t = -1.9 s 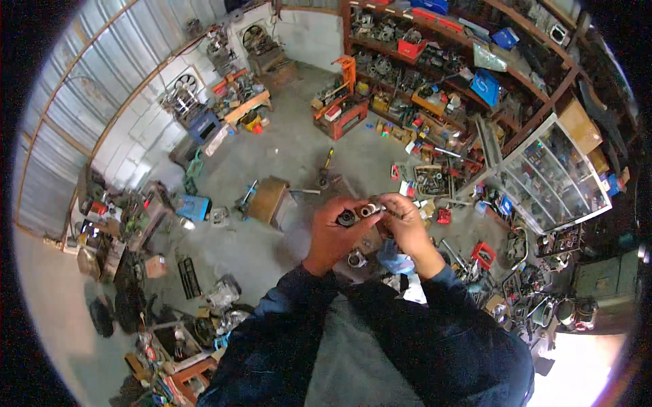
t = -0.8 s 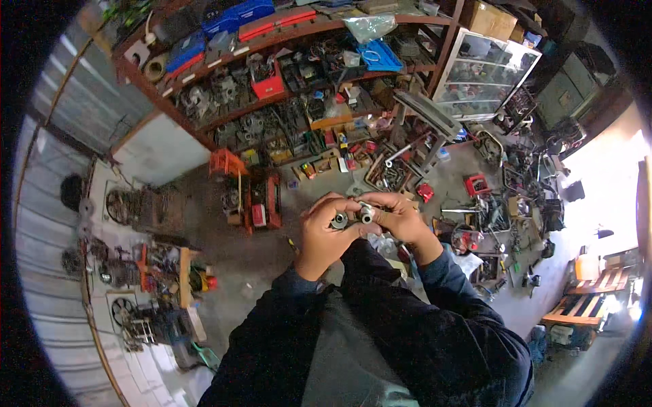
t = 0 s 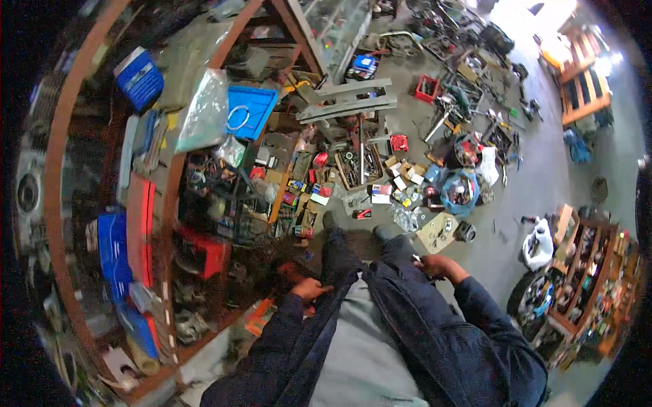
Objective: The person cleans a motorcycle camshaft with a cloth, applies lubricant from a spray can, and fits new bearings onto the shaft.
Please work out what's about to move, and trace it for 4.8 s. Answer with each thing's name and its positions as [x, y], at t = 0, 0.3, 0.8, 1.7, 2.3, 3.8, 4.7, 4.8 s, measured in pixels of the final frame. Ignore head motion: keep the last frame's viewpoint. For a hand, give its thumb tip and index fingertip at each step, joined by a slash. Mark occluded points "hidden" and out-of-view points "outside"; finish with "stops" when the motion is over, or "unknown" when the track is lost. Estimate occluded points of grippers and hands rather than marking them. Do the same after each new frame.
steel camshaft with smooth journals: hidden hidden hidden hidden [419, 245] [407, 234] [406, 221] [407, 217]
shiny lobed camshaft: [417, 260] [396, 288] [374, 277] [393, 232] [396, 238] stops
left hand: [330, 287]/[315, 292] [311, 273]/[303, 276] [322, 268]/[317, 266] [389, 225]/[389, 220] [404, 195]/[405, 194] [391, 208]/[391, 208] [400, 208]/[400, 208] [402, 206]/[402, 209]
right hand: [413, 268]/[421, 265] [388, 298]/[390, 296] [376, 281]/[375, 285] [394, 237]/[396, 233] [419, 244]/[419, 243] [408, 233]/[410, 231] [407, 223]/[410, 221] [407, 221]/[411, 218]

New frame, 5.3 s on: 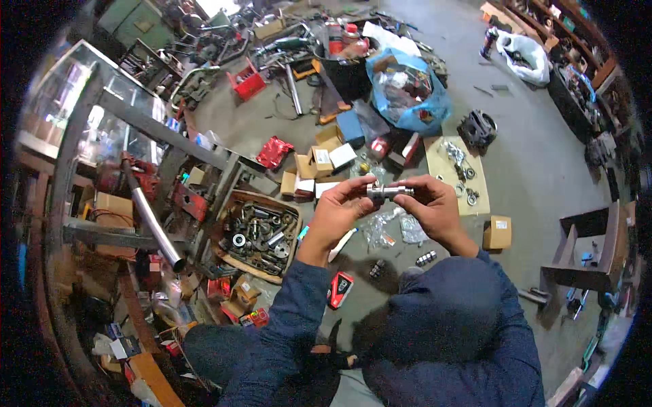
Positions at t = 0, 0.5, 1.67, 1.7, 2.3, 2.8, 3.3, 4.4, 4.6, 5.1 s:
steel camshaft with smooth journals: [390, 191] [316, 185] [192, 192] [192, 193] [195, 194] [190, 197] [192, 189] [192, 196] [193, 197] [200, 191]
chrome press pump handle: [151, 219] [151, 219] [151, 219] [151, 219] [151, 219] [151, 219] [146, 228] [75, 198] [120, 219] [133, 224]
left hand: [373, 203]/[373, 178] [324, 208]/[315, 183] [196, 190]/[189, 189] [197, 191]/[190, 189] [201, 191]/[195, 185] [197, 191]/[192, 184] [196, 188]/[194, 185] [193, 193]/[190, 194] [198, 191]/[194, 190] [202, 185]/[199, 185]
right hand: [398, 199]/[397, 186] [322, 191]/[318, 174] [199, 198]/[196, 175] [194, 203]/[187, 170] [195, 216]/[194, 194] [196, 214]/[202, 195] [201, 241]/[176, 225] [106, 202]/[97, 187] [176, 240]/[162, 230] [187, 245]/[173, 233]

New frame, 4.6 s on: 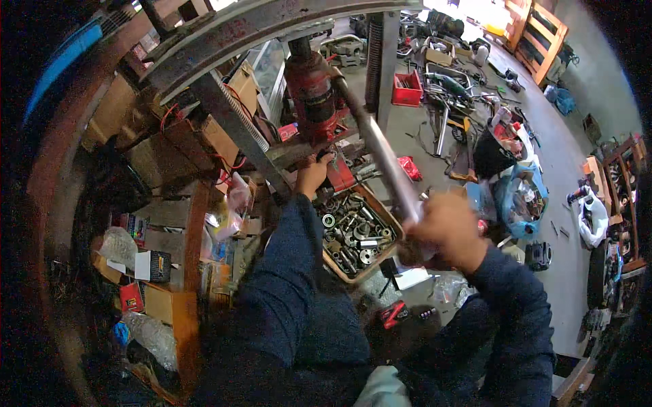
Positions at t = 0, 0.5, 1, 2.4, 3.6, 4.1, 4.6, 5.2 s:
steel camshaft with smooth journals: [322, 155] [330, 154] [326, 153] [324, 157] [319, 158] [273, 157] [313, 159] [316, 159]
chrome press pump handle: [387, 163] [391, 180] [382, 193] [395, 182] [403, 83] [336, 69] [378, 61] [380, 68]
left hand: [335, 154]/[325, 148] [340, 152]/[328, 147] [336, 153]/[329, 149] [325, 154]/[318, 149] [330, 160]/[322, 154] [316, 160]/[309, 159] [320, 163]/[313, 159] [330, 156]/[325, 153]
right hand: [411, 228]/[404, 208] [409, 236]/[404, 216] [400, 248]/[390, 235] [397, 227]/[401, 217] [408, 121]/[419, 100] [390, 135]/[393, 119] [399, 102]/[403, 79] [396, 139]/[415, 124]

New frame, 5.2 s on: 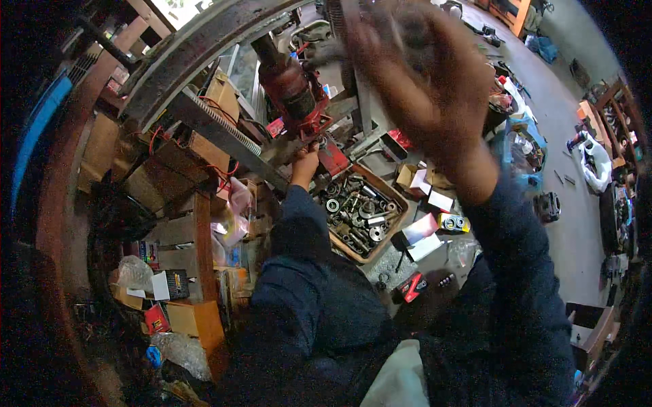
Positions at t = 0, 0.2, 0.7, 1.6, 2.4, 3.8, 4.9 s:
steel camshaft with smooth journals: [310, 148] [318, 142] [323, 144] hidden hidden [466, 246] [496, 274]
chrome press pump handle: [341, 49] [385, 170] [387, 169] [394, 150] stops
clear plastic bag: [461, 251] hidden hidden hidden hidden [491, 254] [516, 272]
left hand: [323, 142]/[318, 140] [326, 141]/[321, 136] [325, 139]/[322, 137] [326, 148]/[320, 148] [363, 161]/[361, 150] [472, 251]/[469, 247] [487, 282]/[495, 267]
right hand: [375, 115]/[389, 96] [401, 217]/[391, 208] [397, 216]/[389, 203] [316, 124]/[317, 138] [343, 132]/[349, 125] [466, 256]/[464, 254] [510, 278]/[509, 276]

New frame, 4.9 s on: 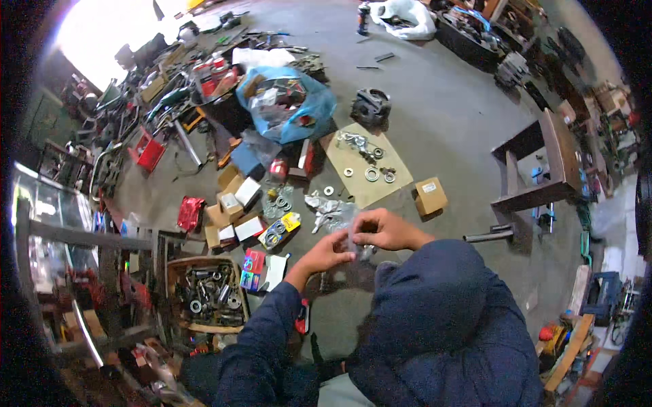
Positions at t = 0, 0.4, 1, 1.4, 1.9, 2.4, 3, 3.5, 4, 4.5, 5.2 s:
steel camshaft with smooth journals: [346, 244] [332, 219] [345, 144] [347, 151] [352, 160] [353, 158] [354, 156] [336, 152] [226, 201] [209, 218] [199, 215]
clear plastic bag: [352, 234] [337, 216] [347, 144] [349, 151] [354, 160] [360, 162] [358, 156] [341, 146] [231, 183] [211, 203] [196, 195]
small closed cardboard box: [430, 196] [426, 188] [455, 203] stops
black and orange spray can with red straw: [363, 19] [363, 19] [363, 19] [363, 19] [363, 19] [364, 20] [463, 64] [474, 136] [355, 199] [281, 297] [280, 253]
left hand: [352, 254]/[350, 229] [343, 218]/[339, 211] [342, 153]/[335, 138] [346, 159]/[337, 144] [350, 159]/[340, 151] [358, 165]/[349, 157] [351, 161]/[345, 153] [341, 158]/[333, 153] [217, 196]/[225, 187] [207, 235]/[199, 199] [189, 216]/[197, 199]
right hand: [356, 242]/[356, 238] [418, 197]/[440, 173] [442, 178]/[459, 159] [383, 98]/[385, 103] [369, 42]/[375, 30] [359, 16]/[366, 3] [477, 48]/[479, 49] [498, 105]/[487, 95] [320, 197]/[334, 35] [245, 289]/[172, 216] [252, 254]/[219, 188]

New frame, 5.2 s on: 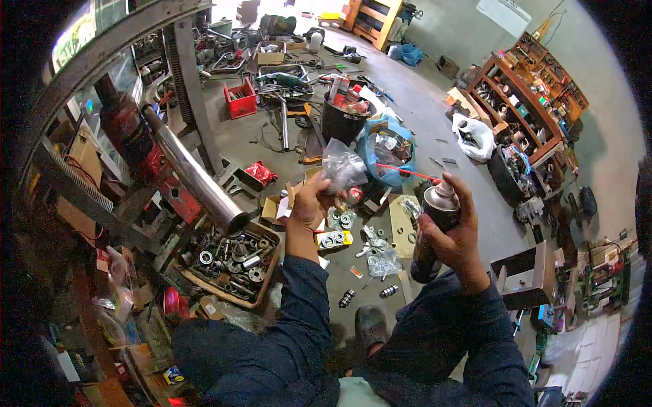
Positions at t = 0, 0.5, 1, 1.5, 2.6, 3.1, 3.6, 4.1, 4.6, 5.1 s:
steel camshaft with smooth journals: [333, 181] [335, 183] [345, 186] [345, 185] [349, 191] [347, 191] [340, 201] [333, 220] [387, 256] [347, 233]
clear plastic bag: [344, 166] [343, 176] [355, 180] [354, 178] [361, 186] [356, 187] [348, 197] [336, 215] [393, 255] [402, 231]
black and orange spray can with red straw: [434, 230] [429, 229] [409, 224] [421, 230] [406, 230] [408, 227] [481, 200] [462, 258] [467, 256] [467, 256]
left hand: [328, 176]/[337, 169] [317, 170]/[331, 168] [333, 173]/[339, 164] [340, 170]/[353, 171] [335, 169]/[353, 169] [333, 169]/[354, 168] [342, 195]/[348, 197] [332, 212]/[340, 216] [391, 255]/[387, 253] [351, 230]/[350, 233]
right hand: [427, 220]/[445, 177] [412, 230]/[427, 187] [396, 232]/[399, 192] [407, 220]/[414, 183] [399, 226]/[402, 192] [398, 223]/[401, 188] [477, 185]/[498, 158] [466, 252]/[488, 249] [402, 263]/[408, 254] [410, 227]/[408, 224]

